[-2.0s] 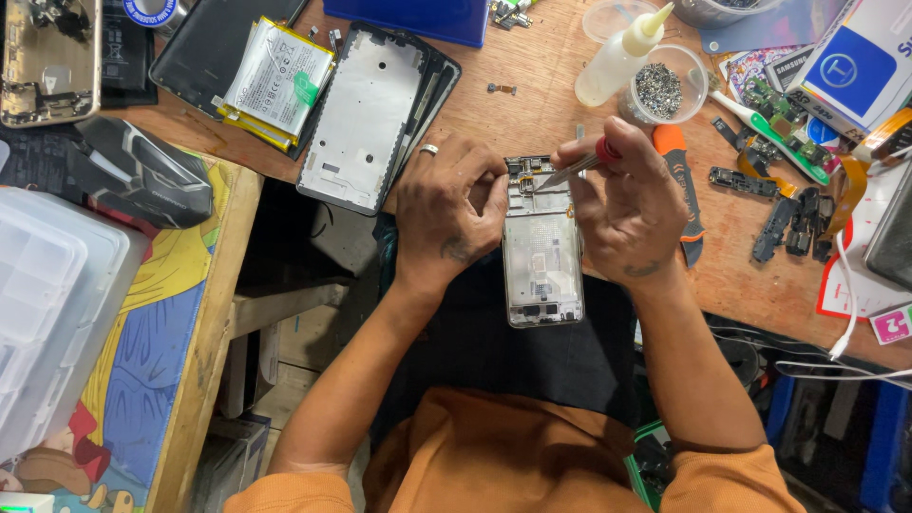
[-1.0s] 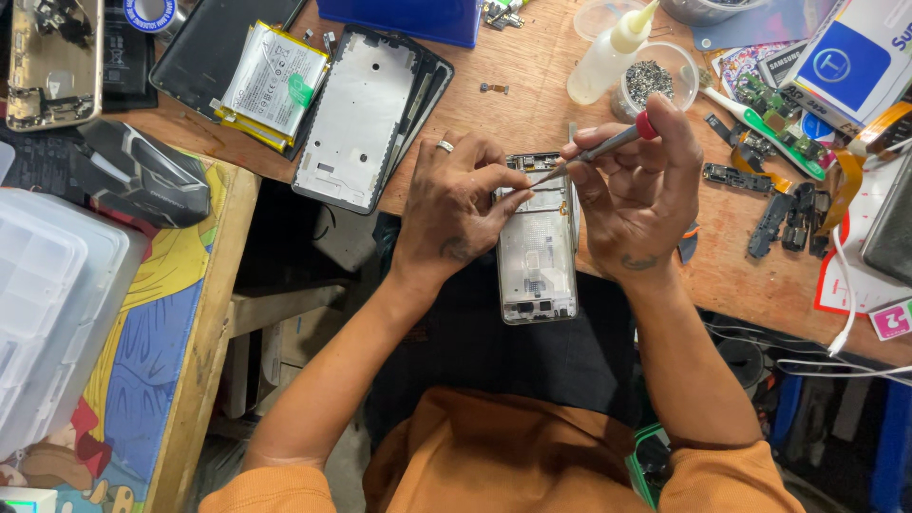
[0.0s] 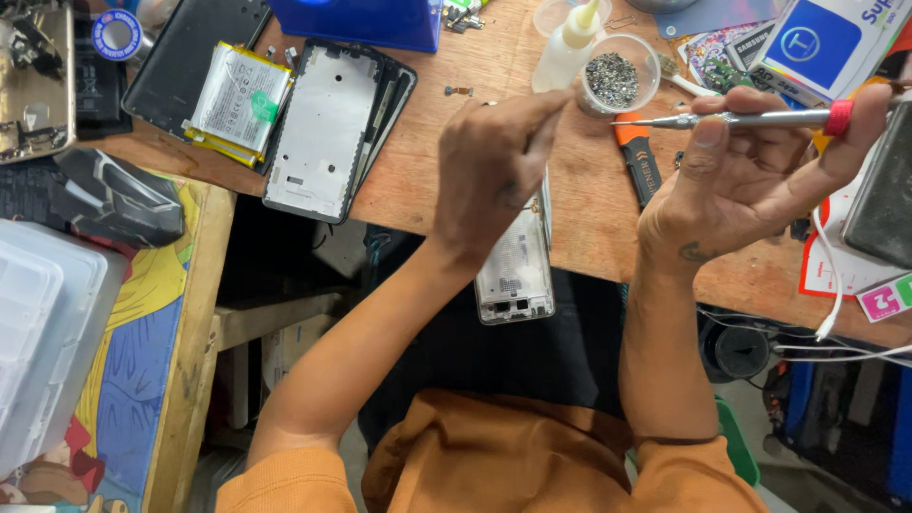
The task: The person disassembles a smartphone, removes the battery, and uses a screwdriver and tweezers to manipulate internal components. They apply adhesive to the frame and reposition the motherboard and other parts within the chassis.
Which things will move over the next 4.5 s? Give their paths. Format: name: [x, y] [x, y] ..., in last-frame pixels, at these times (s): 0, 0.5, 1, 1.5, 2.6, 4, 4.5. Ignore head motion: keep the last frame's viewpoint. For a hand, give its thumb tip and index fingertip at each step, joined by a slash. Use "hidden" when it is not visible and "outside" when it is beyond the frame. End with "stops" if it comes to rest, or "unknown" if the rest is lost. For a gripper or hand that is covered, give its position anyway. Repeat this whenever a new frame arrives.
silver precision screwdriver with red cap: [741, 121] [535, 171] [519, 168] [504, 170] [515, 169] [661, 130] [752, 132]
left hand: [555, 119]/[566, 103] [465, 189]/[469, 172] [467, 190]/[469, 176] [468, 190]/[470, 175] [468, 190]/[470, 175] [520, 172]/[513, 168] [625, 89]/[637, 72]
right hand: [705, 124]/[861, 118] [519, 185]/[569, 129] [505, 184]/[540, 132] [492, 186]/[512, 136] [501, 190]/[533, 137] [639, 138]/[747, 104] [739, 135]/[878, 133]

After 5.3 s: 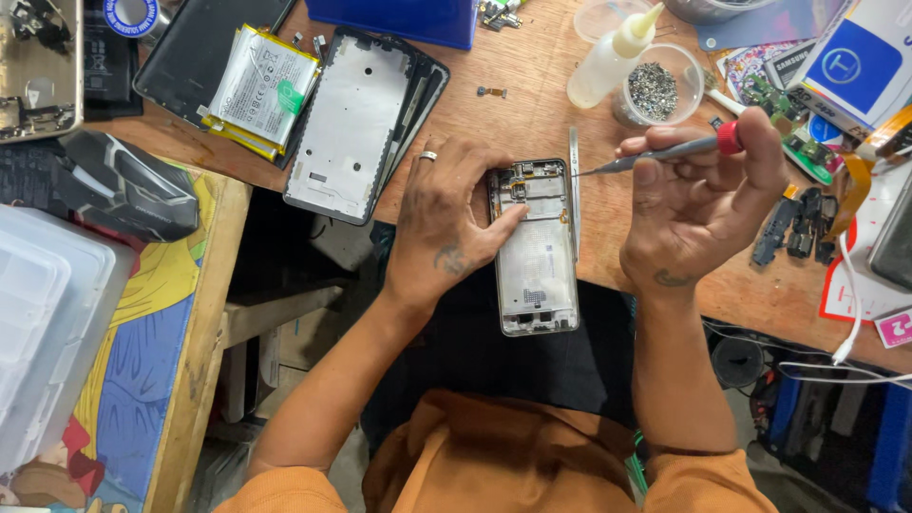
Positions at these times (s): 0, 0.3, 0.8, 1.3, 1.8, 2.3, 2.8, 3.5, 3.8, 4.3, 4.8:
silver precision screwdriver with red cap: [663, 154] [597, 163] [604, 168] [591, 215] [588, 210] [599, 216] [594, 205] [591, 172] [569, 162] [552, 158] [550, 160]
left hand: [520, 213]/[506, 162] [519, 218]/[504, 157] [512, 215]/[503, 164] [512, 213]/[502, 156] [508, 210]/[490, 152] [506, 192]/[502, 160] [502, 192]/[496, 159] [522, 216]/[500, 164] [523, 215]/[500, 163] [525, 215]/[496, 150] [525, 215]/[495, 147]
right hand: [642, 157]/[748, 121] [586, 175]/[649, 128] [593, 175]/[652, 139] [588, 223]/[608, 215] [587, 221]/[591, 200] [595, 224]/[604, 210] [599, 220]/[603, 203] [585, 168]/[619, 128] [569, 157]/[591, 122] [552, 150]/[571, 113] [550, 147]/[568, 115]

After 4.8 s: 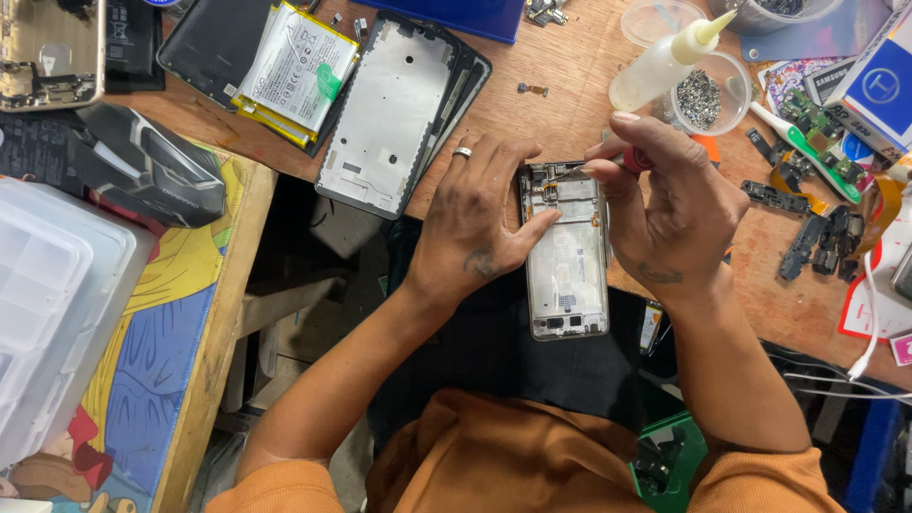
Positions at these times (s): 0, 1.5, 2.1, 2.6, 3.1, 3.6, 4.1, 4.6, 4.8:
silver precision screwdriver with red cap: [601, 167] [589, 161] [588, 165] [591, 165] [592, 161] [617, 153] [778, 130] [893, 143] [870, 146]
left hand: [559, 219]/[535, 148] [558, 215]/[534, 147] [558, 219]/[533, 149] [555, 217]/[534, 146] [556, 217]/[533, 150] [556, 215]/[538, 165] [594, 169]/[583, 167] [671, 129]/[715, 84] [584, 150]/[592, 113]
right hand: [601, 153]/[628, 121] [561, 174]/[600, 110] [587, 164]/[612, 115] [592, 181]/[622, 117] [586, 166]/[630, 108] [624, 147]/[680, 93] [783, 121]/[902, 98] outside [870, 142]/outside

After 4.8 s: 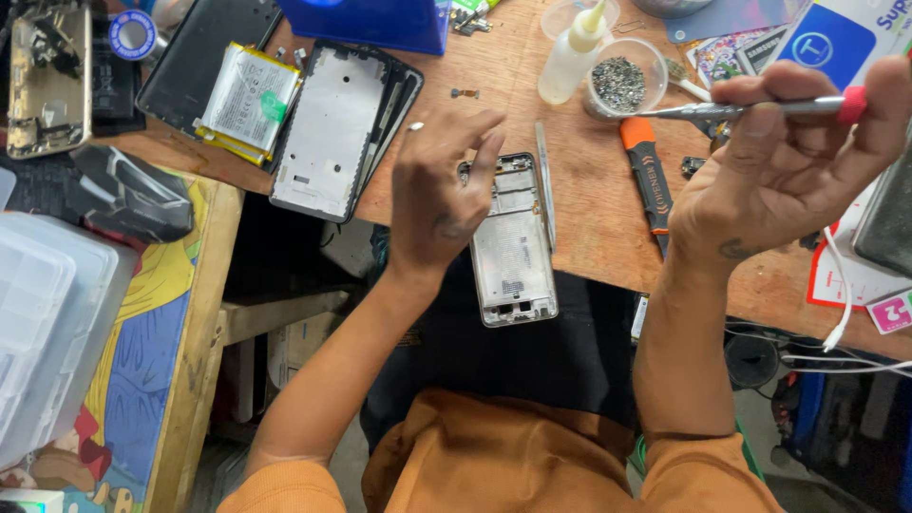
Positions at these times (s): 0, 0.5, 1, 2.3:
silver precision screwdriver with red cap: [755, 110] [562, 153] [589, 151] [503, 175]
left hand: [505, 145]/[505, 110] [466, 205]/[453, 159] [472, 218]/[448, 163] [482, 221]/[453, 168]
right hand: [756, 106]/[869, 83] [559, 157]/[606, 110] [569, 154]/[595, 119] [504, 193]/[514, 175]

